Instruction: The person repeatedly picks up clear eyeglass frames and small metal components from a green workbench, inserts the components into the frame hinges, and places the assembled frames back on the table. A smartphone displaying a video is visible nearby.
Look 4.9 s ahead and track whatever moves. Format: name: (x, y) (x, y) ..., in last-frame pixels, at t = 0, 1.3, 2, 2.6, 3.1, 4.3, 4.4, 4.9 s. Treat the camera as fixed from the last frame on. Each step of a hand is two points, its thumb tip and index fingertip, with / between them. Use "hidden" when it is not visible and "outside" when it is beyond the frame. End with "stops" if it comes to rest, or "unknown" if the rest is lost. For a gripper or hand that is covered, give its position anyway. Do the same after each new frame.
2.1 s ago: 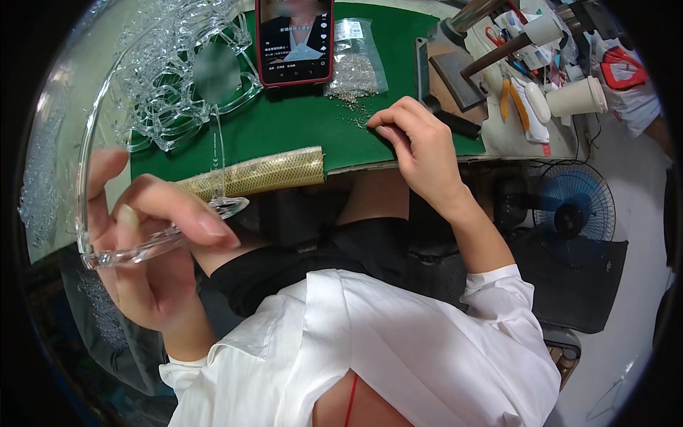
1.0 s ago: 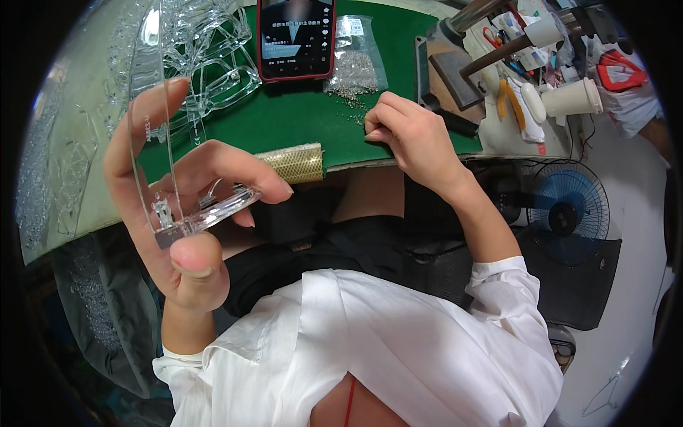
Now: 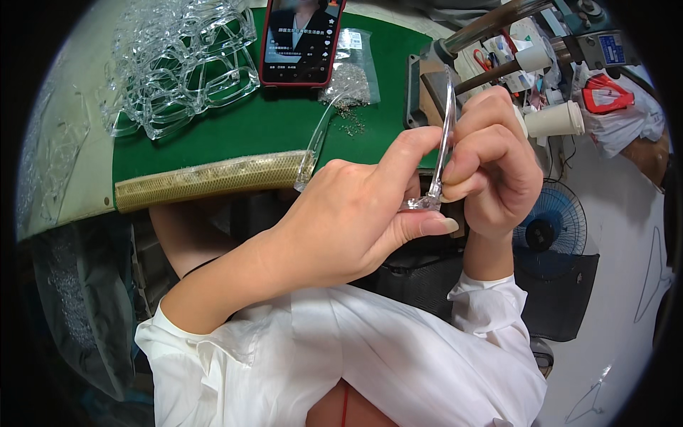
clear eyeglass frame: (416, 197) (415, 192) (426, 192) (425, 186) (430, 165) (502, 65) (510, 71) (300, 134)
left hand: (440, 226)/(430, 131) (444, 219)/(427, 123) (462, 221)/(443, 150) (453, 219)/(436, 131) (466, 187)/(436, 97) (505, 88)/(487, 84) (509, 92)/(490, 89) (347, 142)/(366, 127)
right hand: (440, 187)/(450, 162) (426, 179)/(446, 151) (448, 208)/(453, 157) (439, 183)/(448, 153) (441, 148)/(455, 125) unknown

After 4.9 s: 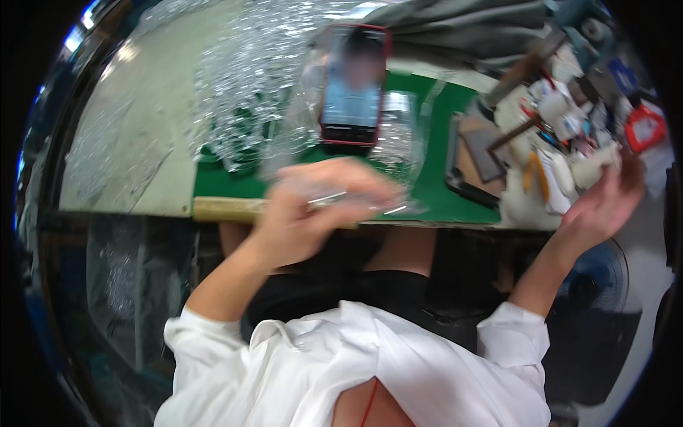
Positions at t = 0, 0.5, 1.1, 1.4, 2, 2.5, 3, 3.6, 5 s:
clear eyeglass frame: (336, 192) (144, 157) stops
clear eyeglass frame: hidden (277, 147) (272, 141) (233, 139) (228, 252) (295, 271) (302, 266) (326, 268) (433, 240)
left hand: (368, 202)/(386, 190) (122, 196)/(138, 191) (272, 130)/(263, 127) (258, 97)/(255, 97) (134, 212)/(228, 147) (312, 329)/(302, 177) (312, 308)/(295, 171) (348, 313)/(334, 168) (435, 263)/(443, 180)
right hand: (617, 170)/(633, 154) (493, 178)/(500, 166) (440, 195)/(436, 187) (418, 197)/(415, 179) (424, 204)/(414, 194) (404, 191)/(414, 189) (407, 198)/(413, 193) (414, 190)/(419, 190) (444, 231)/(458, 217)

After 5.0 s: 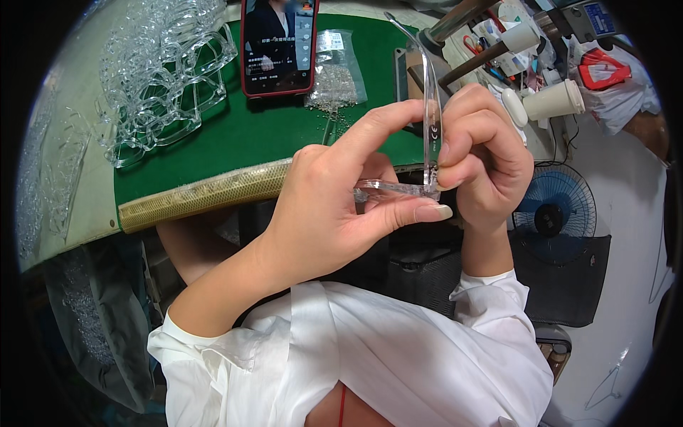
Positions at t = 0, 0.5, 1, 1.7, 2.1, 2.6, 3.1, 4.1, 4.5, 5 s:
clear eyeglass frame: (400, 187) (404, 188) (401, 180) (400, 174) (399, 174) (400, 175) (405, 177) (404, 183) (408, 170) (471, 97)
left hand: (416, 212)/(411, 114) (428, 212)/(419, 111) (427, 207)/(417, 103) (422, 202)/(414, 99) (422, 201)/(410, 97) (417, 196)/(401, 94) (418, 199)/(413, 101) (437, 219)/(429, 110) (429, 210)/(424, 99) (470, 120)/(474, 76)
right hand: (427, 171)/(439, 153) (431, 174)/(444, 158) (429, 171)/(442, 150) (430, 173)/(439, 145) (431, 167)/(439, 144) (447, 159)/(439, 143) (435, 164)/(441, 145) (444, 203)/(432, 149) (440, 179)/(447, 111) (513, 101)/(487, 67)

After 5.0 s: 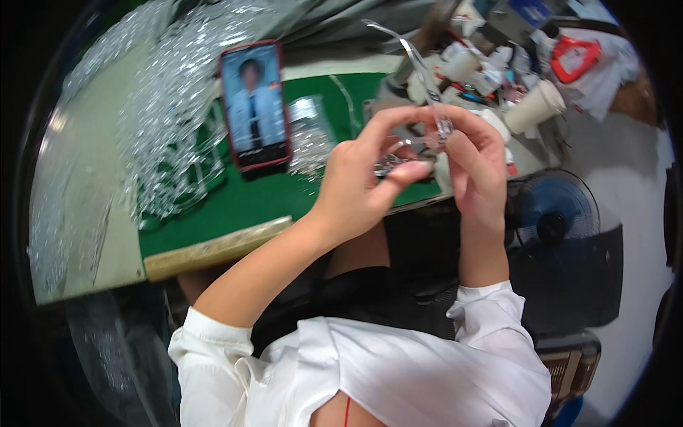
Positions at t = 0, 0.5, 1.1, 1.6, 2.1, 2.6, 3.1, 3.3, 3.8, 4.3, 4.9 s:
clear eyeglass frame: (416, 144) (455, 101) (453, 78) (438, 81) (162, 306) (172, 294) (218, 292) (243, 285) (356, 242) (360, 237) (360, 236)
left hand: (423, 164)/(419, 121) (443, 131)/(445, 124) (451, 101)/(449, 97) (438, 108)/(435, 87) (91, 262)/(69, 232) (170, 293)/(158, 220) (214, 318)/(182, 203) (258, 307)/(218, 185) (389, 264)/(353, 169) (388, 258)/(357, 170) (385, 252)/(358, 170)
right hand: (451, 139)/(426, 111) (474, 104)/(488, 90) unknown

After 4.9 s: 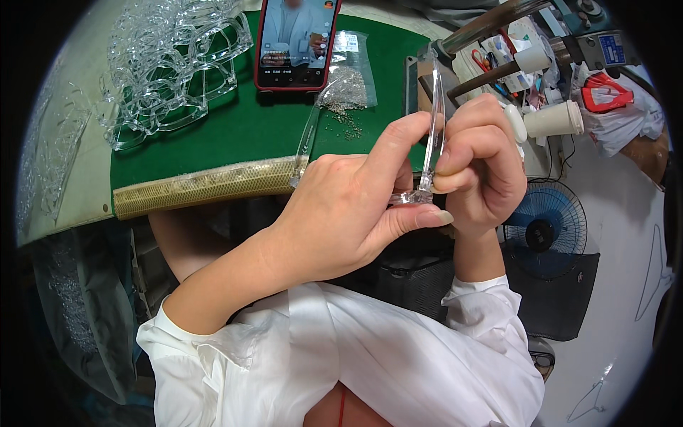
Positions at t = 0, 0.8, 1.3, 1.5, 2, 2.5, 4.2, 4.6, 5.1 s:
clear eyeglass frame: (409, 192) (412, 189) (423, 176) (425, 142) (522, 106) (533, 79) (62, 146) stops
clear eyeglass frame: hidden hidden hidden hidden hidden (157, 123) (157, 123) (166, 114) (104, 138)
left hand: (434, 216)/(421, 118) (436, 213)/(420, 118) (452, 201)/(419, 97) (461, 162)/(423, 66) (491, 123)/(474, 110) (511, 99)/(490, 94) (58, 180)/(73, 178) (152, 106)/(145, 101) unknown
right hand: (426, 183)/(441, 156) (425, 170)/(441, 153) (437, 154)/(439, 130) (466, 144)/(436, 117) (548, 101)/(521, 81) (545, 73)/(536, 71) (452, 137)/(460, 128) (386, 146)/(379, 135) (382, 156)/(371, 143)

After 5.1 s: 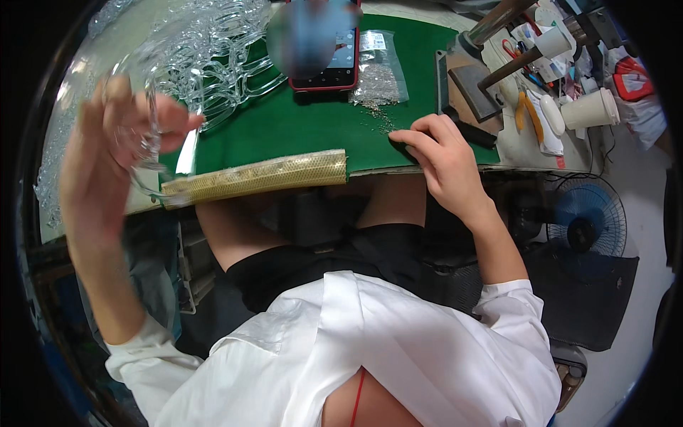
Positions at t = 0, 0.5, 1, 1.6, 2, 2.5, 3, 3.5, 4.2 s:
clear eyeglass frame: (149, 139) (287, 225) (288, 207) (292, 209) (304, 220) (425, 196) (430, 187) (433, 184) (440, 177)
left hand: (88, 102)/(150, 72) (336, 265)/(280, 131) (335, 250)/(289, 122) (334, 257)/(294, 125) (344, 284)/(310, 127) (437, 216)/(432, 109) (437, 210)/(433, 108) (438, 203)/(435, 110) (454, 196)/(447, 109)
right hand: (417, 149)/(405, 136) (410, 146)/(412, 135) (408, 132)/(405, 128) (408, 142)/(413, 137) (401, 135)/(409, 132) (452, 179)/(467, 158) (449, 173)/(465, 154) (448, 166)/(466, 149) (464, 158)/(474, 141)

